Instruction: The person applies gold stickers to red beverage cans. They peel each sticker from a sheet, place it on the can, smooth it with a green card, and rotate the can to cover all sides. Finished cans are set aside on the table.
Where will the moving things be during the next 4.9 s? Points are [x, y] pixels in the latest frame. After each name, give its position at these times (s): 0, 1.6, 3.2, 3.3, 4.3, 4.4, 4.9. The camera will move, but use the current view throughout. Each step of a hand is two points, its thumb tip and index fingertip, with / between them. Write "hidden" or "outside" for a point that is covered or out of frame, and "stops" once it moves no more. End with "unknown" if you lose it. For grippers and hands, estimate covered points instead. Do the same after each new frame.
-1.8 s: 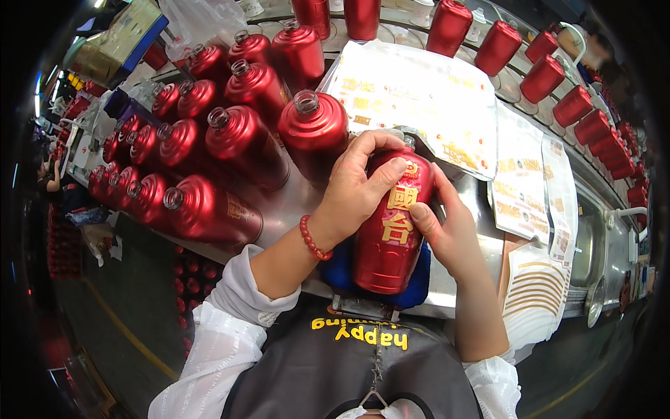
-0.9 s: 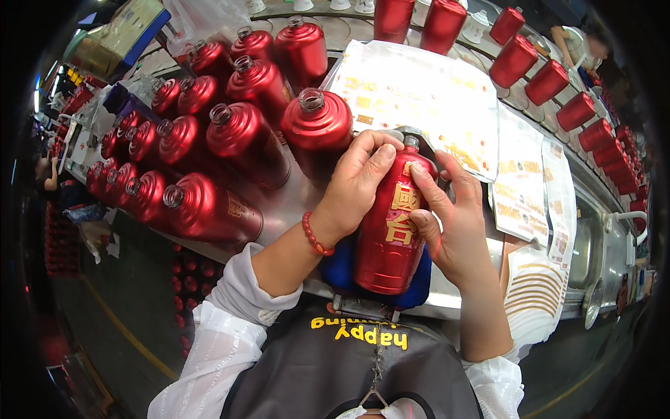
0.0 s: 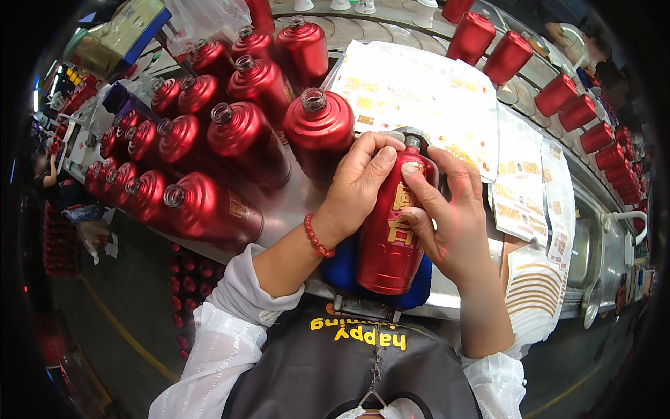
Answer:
red bottle with gold characters: [396, 222] [397, 221] [360, 212] [355, 210] [398, 218] stops
left hand: [391, 149]/[401, 152] [407, 162]/[404, 145] [314, 190]/[333, 170] [310, 187]/[328, 170] [388, 181]/[379, 149] [395, 184]/[380, 148] [413, 170]/[400, 149]
right hand: [409, 208]/[415, 171] [461, 164]/[449, 155] [582, 239]/[588, 234] [572, 251]/[577, 244] [506, 223]/[499, 186] [486, 223]/[474, 185] [450, 213]/[429, 171]

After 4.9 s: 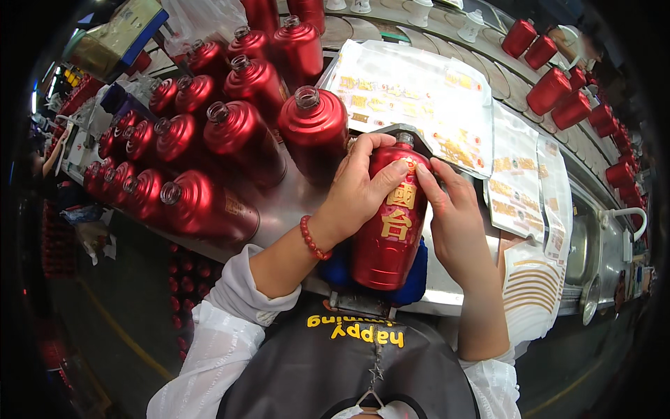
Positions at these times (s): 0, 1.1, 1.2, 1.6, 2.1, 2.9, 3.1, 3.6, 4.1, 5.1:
green smoothing card: hidden [449, 166] [453, 171] [457, 181] [437, 159] [442, 216] [449, 215] [416, 222] [440, 209] [437, 176]
left hand: [403, 164]/[391, 145] [398, 196]/[403, 151] [400, 176]/[395, 139] [405, 156]/[398, 136] [387, 141]/[392, 123] [375, 280]/[372, 194] [383, 280]/[390, 207] [376, 281]/[379, 193] [384, 288]/[408, 243] [379, 280]/[359, 198]
right hand: [442, 208]/[419, 166] [446, 150]/[451, 140] [450, 152]/[453, 143] [455, 162]/[456, 153] [427, 165]/[431, 148] [442, 198]/[445, 193] [451, 204]/[450, 197] [419, 202]/[423, 197] [426, 213]/[436, 204] [419, 197]/[421, 183]

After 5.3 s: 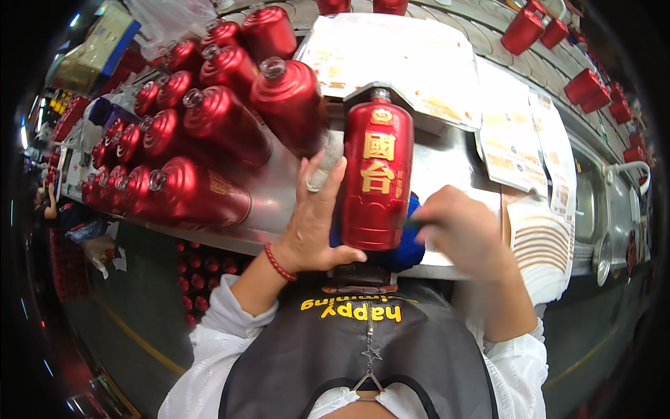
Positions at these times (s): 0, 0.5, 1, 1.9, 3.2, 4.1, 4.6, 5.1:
red bottle with gold characters: [377, 174] [382, 171] [379, 170] [373, 175] [363, 178] stops
gold dragon sticker with green emblem: hidden hidden [511, 122] [506, 112] [447, 168] [398, 243] [390, 210] [393, 209]
left hand: [369, 259]/[343, 160] [363, 224]/[380, 161] [352, 219]/[368, 167] [341, 232]/[357, 186] [406, 209]/[425, 154] [361, 257]/[359, 247] [353, 208]/[340, 212] [357, 203]/[341, 206]
right hand: [429, 217]/[426, 197] [496, 98]/[477, 86] [546, 140]/[535, 130] [520, 99]/[531, 97] [537, 172]/[552, 163] [460, 230]/[473, 235] [447, 208]/[453, 217] unknown

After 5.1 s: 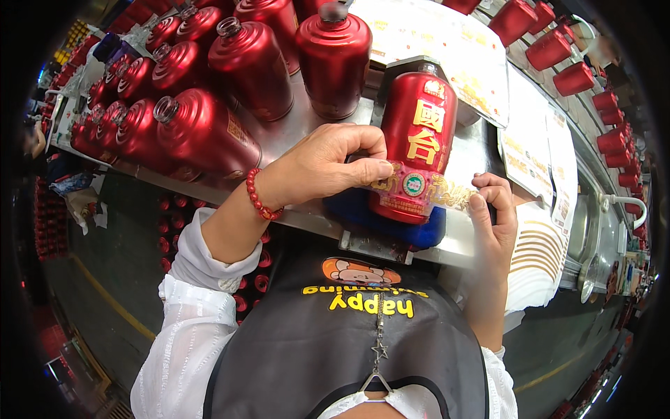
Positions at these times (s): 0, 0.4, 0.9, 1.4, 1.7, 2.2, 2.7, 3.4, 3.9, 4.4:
left hand: [392, 171]/[371, 173] [392, 172]/[368, 171] [393, 171]/[369, 171] [393, 171]/[369, 171] [390, 166]/[369, 153] [397, 196]/[373, 126] [397, 198]/[374, 125] [384, 226]/[375, 127] [403, 192]/[384, 115] [417, 225]/[431, 180]

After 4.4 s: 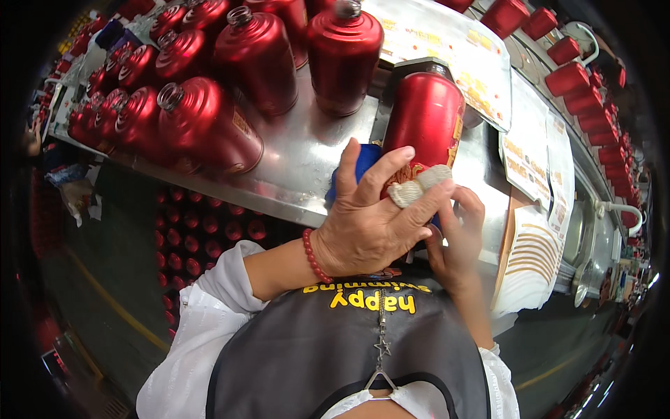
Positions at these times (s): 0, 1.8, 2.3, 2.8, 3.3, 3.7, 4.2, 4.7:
green smoothing card: hidden hidden [474, 147] [498, 152] [478, 171] [464, 185] [448, 200] [460, 181]
left hand: [420, 224]/[436, 180] [405, 218]/[384, 131] [401, 219]/[375, 133] unknown
right hand: [429, 225]/[435, 190] [460, 202]/[474, 173] [466, 165]/[457, 145] [496, 161]/[483, 124] [470, 212]/[477, 171] [464, 211]/[475, 179] [461, 190]/[459, 176] [457, 179]/[465, 168]

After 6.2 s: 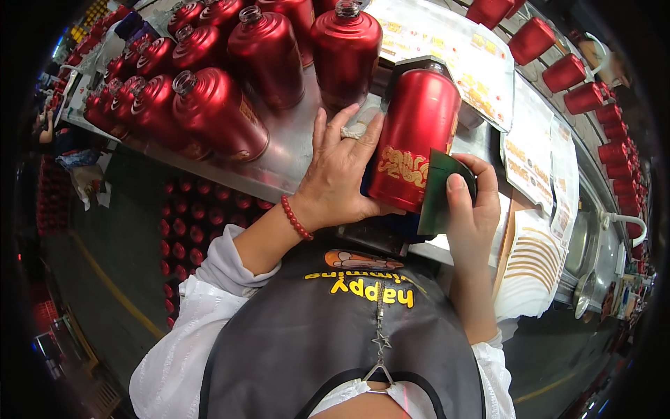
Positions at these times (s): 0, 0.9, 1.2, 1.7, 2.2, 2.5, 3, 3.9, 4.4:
red bottle with gold characters: [416, 138] [422, 139] [408, 137] [391, 122] [410, 134] [419, 140] [419, 141] [410, 136] [410, 136]
green smoothing card: [443, 191] [460, 198] hidden hidden hidden hidden hidden hidden hidden
gold dragon sticker with green emblem: [404, 166] [411, 170] [402, 162] [375, 140] [403, 164] [412, 169] [415, 171] [405, 163] [405, 163]
thin gold strip sticker: hidden hidden hidden [512, 277] [521, 276] [482, 242] [447, 225] [401, 198] [401, 197]
left hand: [397, 204]/[382, 112] [396, 209]/[381, 124] [391, 203]/[374, 117] [370, 183]/[354, 118] [389, 203]/[373, 120] [401, 208]/[392, 122] [385, 210]/[393, 162] [372, 192]/[364, 187] [370, 186]/[360, 185]
right hand: [454, 174]/[456, 158] [466, 185]/[468, 161] [537, 261]/[533, 244] [521, 287]/[525, 275] [522, 283]/[523, 285] [489, 252]/[494, 253] [458, 235]/[463, 231] [424, 205]/[435, 207] [424, 201]/[435, 209]

